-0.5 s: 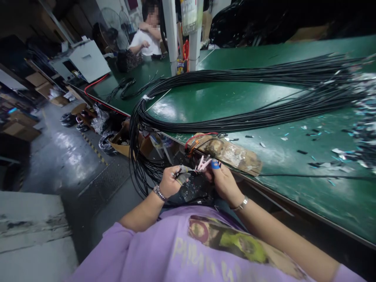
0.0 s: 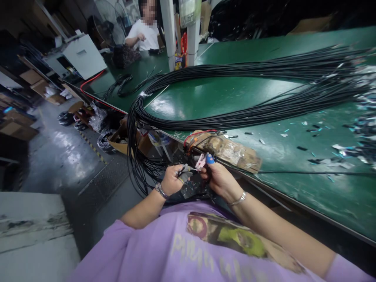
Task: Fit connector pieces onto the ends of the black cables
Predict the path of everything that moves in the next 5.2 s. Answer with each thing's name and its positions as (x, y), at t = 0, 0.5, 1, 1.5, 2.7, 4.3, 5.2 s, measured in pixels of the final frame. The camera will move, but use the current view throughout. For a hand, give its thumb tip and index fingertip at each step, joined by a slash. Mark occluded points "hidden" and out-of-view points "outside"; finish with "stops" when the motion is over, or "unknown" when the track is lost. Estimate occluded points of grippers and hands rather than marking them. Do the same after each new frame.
bunch of black cable ends with white tips: (181, 172) (180, 176) (168, 179) (174, 193) (188, 186) (196, 197) (202, 194)
small black connector pieces: hidden (210, 173) (210, 176) (210, 193) hidden (224, 193) (216, 198)
left hand: (190, 173)/(189, 178) (193, 180)/(189, 181) (178, 182)/(180, 186) (187, 201)/(182, 202) (204, 197)/(203, 196) (205, 207)/(199, 218) (210, 212)/(209, 196)
right hand: (205, 153)/(203, 164) (212, 156)/(202, 168) (196, 179)/(195, 180) (194, 197)/(193, 187) (216, 194)/(212, 192) (207, 196)/(208, 192) (204, 198)/(203, 201)

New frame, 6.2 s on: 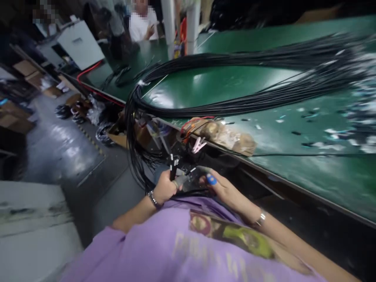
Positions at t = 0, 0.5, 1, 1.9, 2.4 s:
bunch of black cable ends with white tips: (173, 171) (181, 180) (183, 180) (173, 171) (175, 171)
left hand: (189, 176)/(183, 184) (186, 182)/(185, 184) (188, 183)/(187, 181) (185, 185)/(177, 184) (191, 181)/(182, 186)
right hand: (206, 175)/(197, 179) (196, 182)/(189, 184) (195, 182)/(190, 186) (193, 187)/(184, 187) (191, 187)/(189, 179)

